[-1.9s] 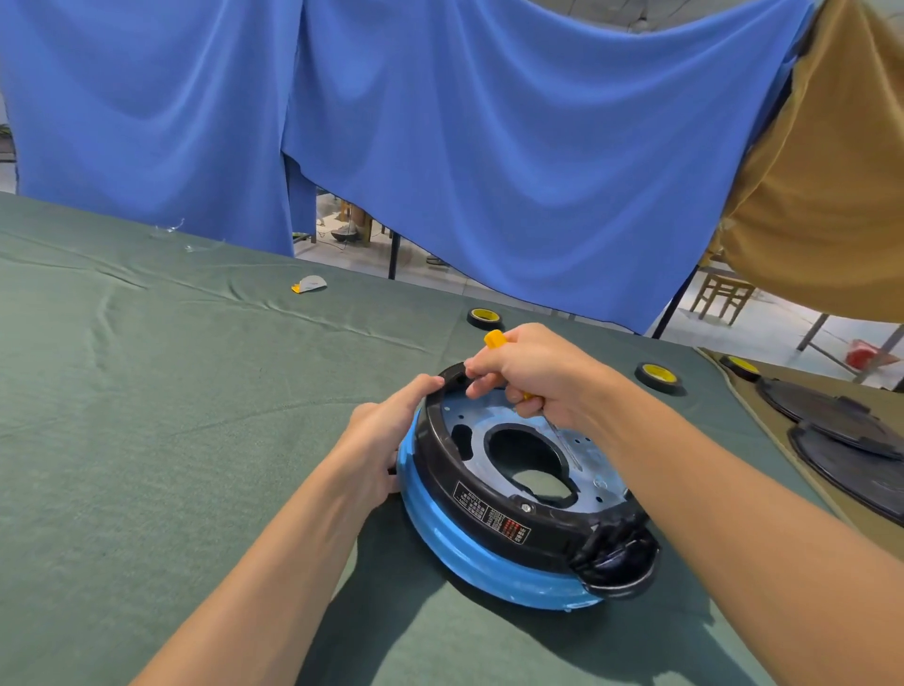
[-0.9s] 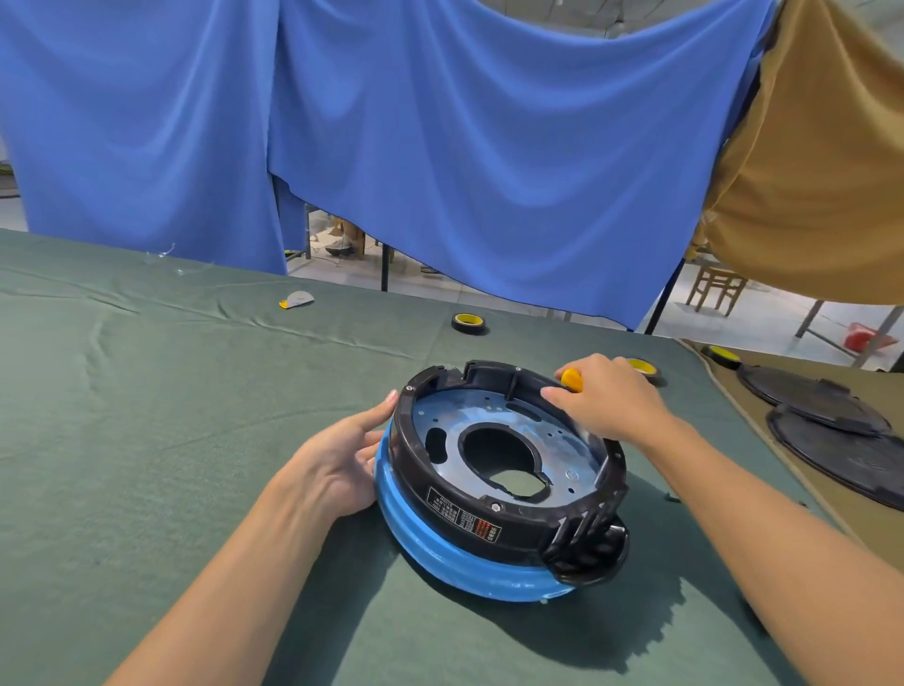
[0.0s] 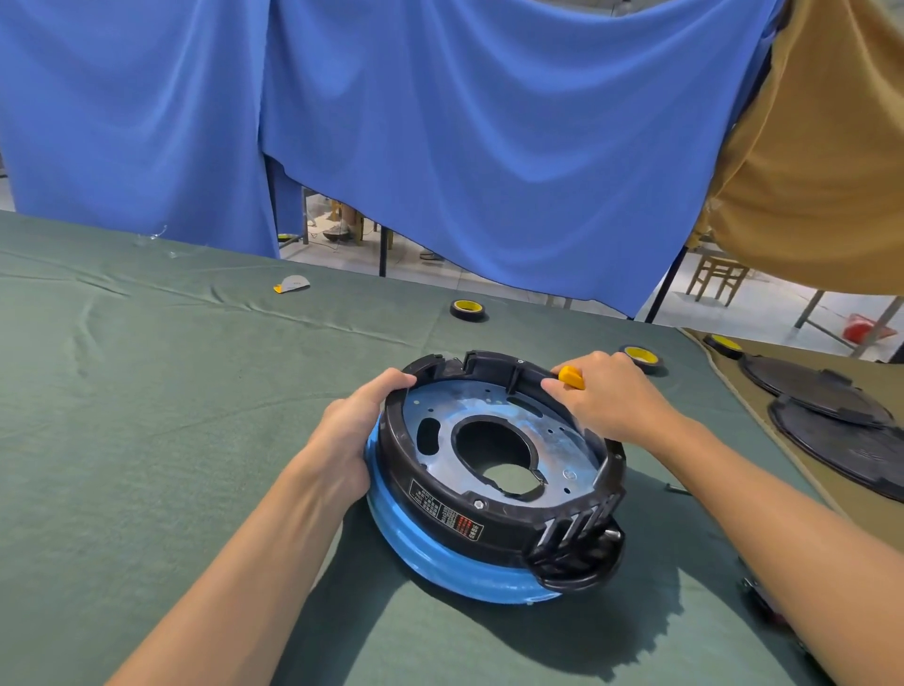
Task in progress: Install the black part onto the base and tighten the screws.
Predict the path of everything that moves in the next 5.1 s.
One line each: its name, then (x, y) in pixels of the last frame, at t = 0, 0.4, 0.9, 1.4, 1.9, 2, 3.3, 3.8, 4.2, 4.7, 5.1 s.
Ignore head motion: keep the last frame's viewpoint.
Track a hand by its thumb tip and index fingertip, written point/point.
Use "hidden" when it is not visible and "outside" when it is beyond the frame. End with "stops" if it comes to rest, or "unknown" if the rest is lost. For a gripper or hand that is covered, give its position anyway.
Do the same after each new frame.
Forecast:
round blue base with black housing: (494, 472) (494, 474) (490, 474) (473, 470) (471, 409) (474, 392) (498, 436) (473, 397) (518, 473) (523, 482) (523, 486)
yellow-handled screwdriver: (575, 382) (574, 382) (576, 382) (660, 388) (666, 473) (662, 474) (582, 414) (534, 369) (484, 363) (434, 382) (435, 406)
left hand: (421, 382)/(418, 405) (412, 376)/(414, 402) (411, 368)/(409, 410) (394, 379)/(386, 407) (393, 314)/(389, 334) (415, 300)/(386, 284) (504, 511)/(541, 505) (408, 430)/(433, 400) (390, 442)/(392, 393) (408, 446)/(400, 398) (410, 459)/(407, 400)
right hand: (543, 375)/(580, 407) (543, 375)/(561, 397) (542, 372)/(560, 395) (628, 390)/(640, 426) (693, 478)/(678, 468) (688, 482)/(677, 477) (541, 437)/(539, 440) (494, 386)/(497, 391) (449, 378)/(451, 384) (405, 392)/(410, 400) (410, 429)/(443, 435)

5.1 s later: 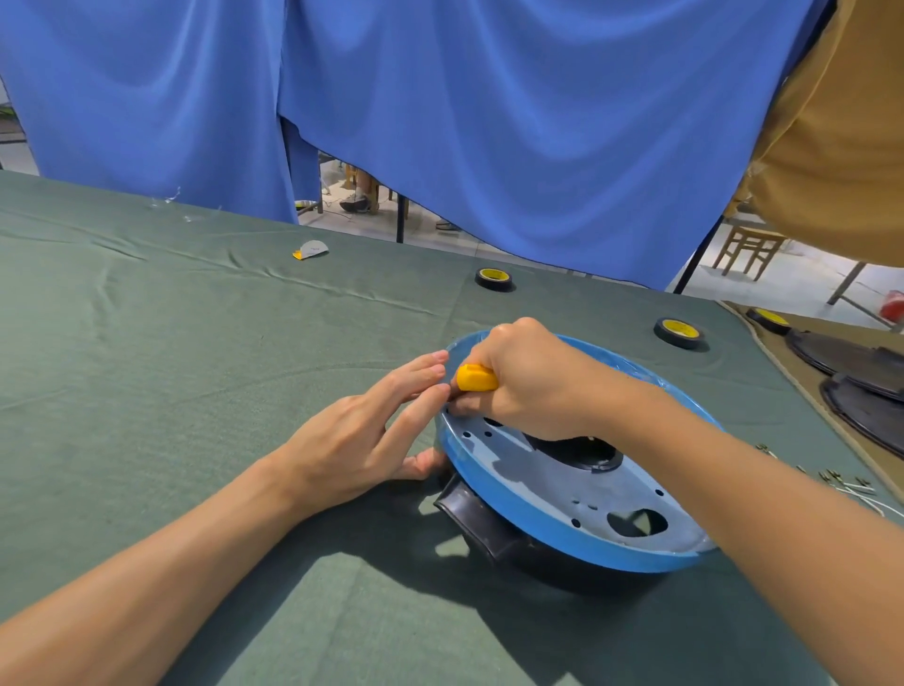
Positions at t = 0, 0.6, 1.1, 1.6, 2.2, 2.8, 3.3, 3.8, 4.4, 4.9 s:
round blue base with black housing: (568, 467) (573, 474) (571, 471) (575, 471) (584, 455) (581, 458) (586, 456) (598, 476) (601, 487) (599, 489)
yellow-handled screwdriver: (473, 379) (454, 388) (460, 383) (466, 382) (509, 326) (471, 310) (484, 319) (464, 351) (474, 368) (483, 374)
left hand: (443, 434)/(443, 372) (447, 435)/(446, 378) (445, 438)/(448, 375) (444, 436)/(447, 374) (441, 439)/(440, 375) (444, 444)/(442, 381) (442, 439)/(441, 380) (455, 455)/(450, 421) (451, 463)/(449, 433) (466, 514)/(445, 426)
right hand: (445, 403)/(482, 410) (448, 402)/(463, 405) (441, 405)/(462, 408) (448, 404)/(464, 411) (482, 300)/(482, 308) (462, 277)/(475, 254) (442, 276)/(478, 282) (410, 299)/(464, 316) (423, 327)/(473, 340) (458, 365)/(469, 358)

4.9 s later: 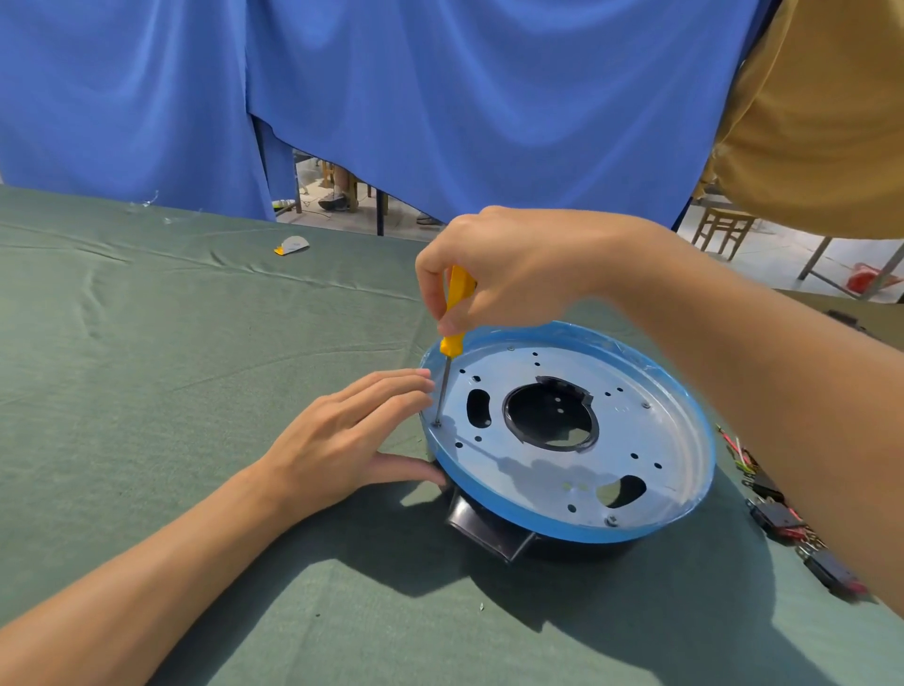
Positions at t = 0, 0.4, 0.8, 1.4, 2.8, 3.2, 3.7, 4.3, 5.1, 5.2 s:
left hand: (445, 465)/(424, 391) (430, 390)/(424, 389) (474, 362)/(457, 347) (470, 344)/(455, 332) (454, 347)/(481, 346) (459, 356)/(454, 354) (454, 354)/(453, 354) (450, 345)/(476, 345) (467, 359)/(463, 358) (454, 350)/(469, 357)
right hand: (429, 330)/(438, 323) (445, 298)/(480, 304) (422, 284)/(473, 300) (421, 283)/(467, 291) (442, 318)/(440, 311) (393, 302)/(442, 299) (393, 301)/(453, 299) (431, 313)/(441, 309) (404, 286)/(468, 291) (409, 315)/(446, 303)

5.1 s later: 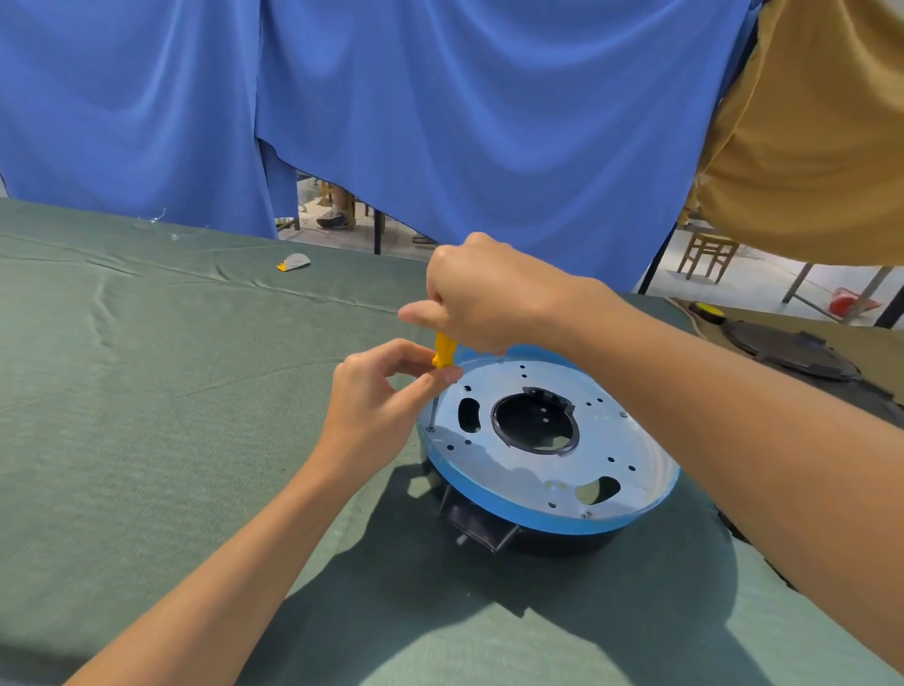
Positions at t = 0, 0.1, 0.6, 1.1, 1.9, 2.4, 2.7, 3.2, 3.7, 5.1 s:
left hand: (458, 367)/(454, 367) (446, 359)/(460, 365) (455, 366)/(454, 361) (456, 358)/(468, 370) (458, 368)/(461, 368) (441, 375)/(446, 375) (450, 387)/(448, 379) (445, 387)/(444, 382) (461, 398)/(451, 395) (451, 395)/(444, 393)
right hand: (403, 301)/(459, 307) (407, 327)/(440, 317) (404, 328)/(446, 318) (412, 328)/(446, 325) (422, 317)/(449, 328) (425, 335)/(439, 340) (438, 326)/(456, 340) (415, 330)/(448, 337) (452, 326)/(476, 360) (423, 334)/(477, 346)

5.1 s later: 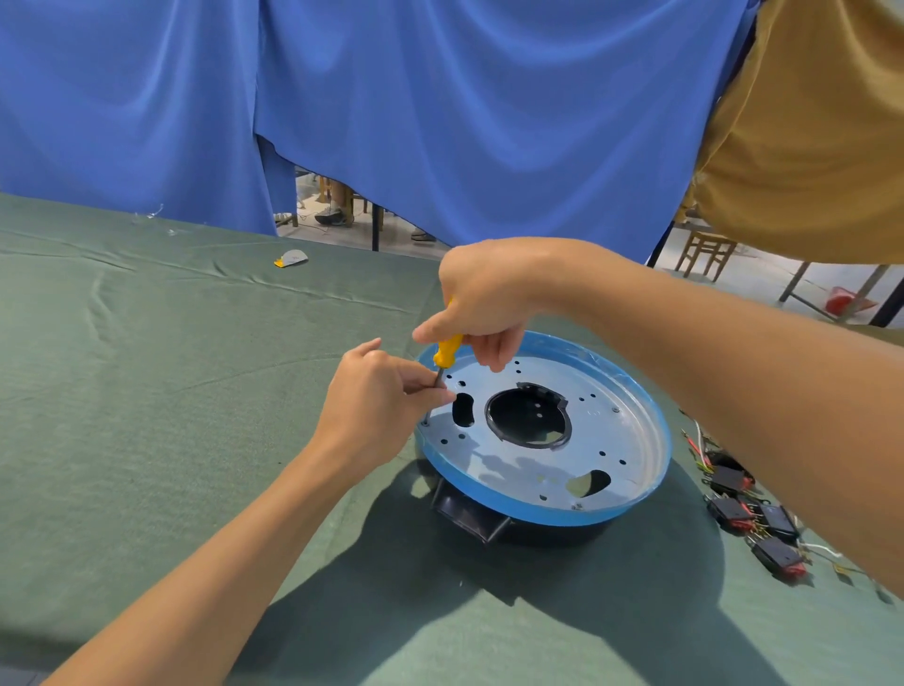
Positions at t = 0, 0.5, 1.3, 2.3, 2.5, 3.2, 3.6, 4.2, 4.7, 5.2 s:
round blue base with black housing: (540, 433) (540, 433) (540, 433) (529, 426) (531, 426) (597, 356) (535, 347) (464, 367) (471, 401) (474, 400)
yellow-handled screwdriver: (446, 352) (446, 353) (436, 357) (691, 445) (660, 455) (664, 468) (666, 476) stops
left hand: (445, 390)/(437, 388) (434, 375)/(443, 392) (430, 381)/(437, 397) (607, 525)/(566, 468) (600, 529)/(566, 466) (626, 391)/(554, 392) (532, 271)/(515, 287) (385, 314)/(403, 322) (399, 347)/(389, 354) (405, 352)/(400, 349)
right hand: (416, 329)/(470, 341) (423, 316)/(465, 345) (417, 349)/(455, 353) (707, 443)/(715, 456) (687, 473)/(687, 463) (648, 442)/(647, 442) (596, 397)/(599, 404) (541, 394)/(537, 397) (539, 390)/(568, 388) (540, 396)/(555, 391)

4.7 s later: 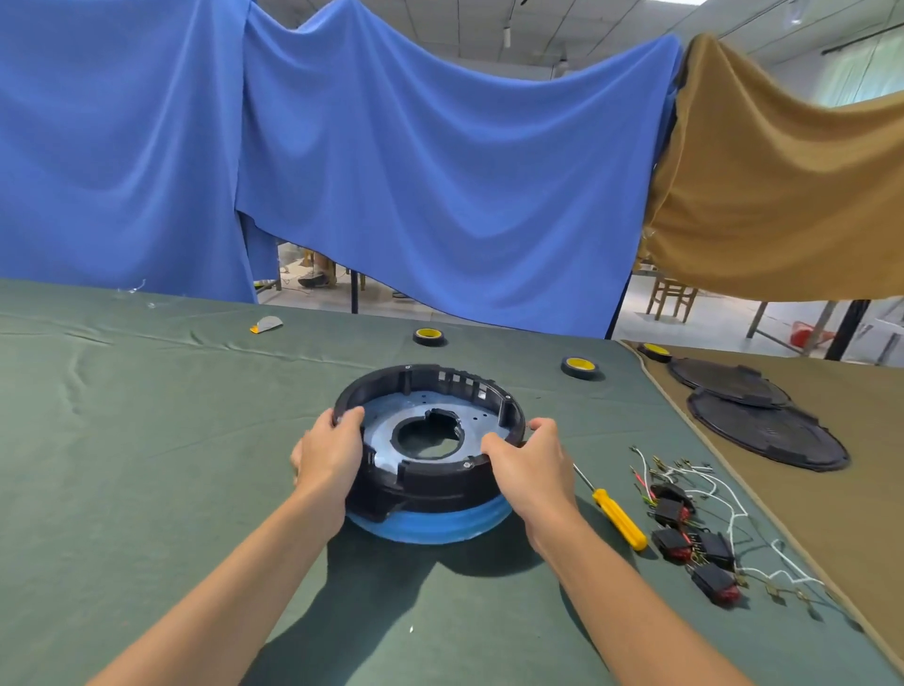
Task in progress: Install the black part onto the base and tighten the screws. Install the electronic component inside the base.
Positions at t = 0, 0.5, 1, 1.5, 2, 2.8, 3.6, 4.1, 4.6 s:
round blue base with black housing: (429, 450) (432, 449) (433, 456) (436, 471) (447, 479) (446, 472) (465, 476) (478, 493) (478, 493)
black and red wired switch: (670, 496) (670, 496) (670, 496) (670, 496) (670, 496) (663, 494) (641, 471) (543, 421) (498, 407)
left hand: (358, 403)/(352, 410) (366, 407)/(362, 405) (386, 396)/(367, 374) (425, 450)/(399, 381) (466, 458)/(441, 468) (569, 484)/(561, 427) (593, 470)/(589, 428) (547, 426)/(548, 408) (498, 422)/(488, 398)
right hand: (489, 435)/(516, 432) (490, 440)/(506, 436) (484, 439)/(530, 399) (523, 447)/(511, 437) (505, 423)/(517, 429) (659, 514)/(629, 508) (639, 484)/(630, 435) (558, 432)/(547, 409) (502, 413)/(468, 403)

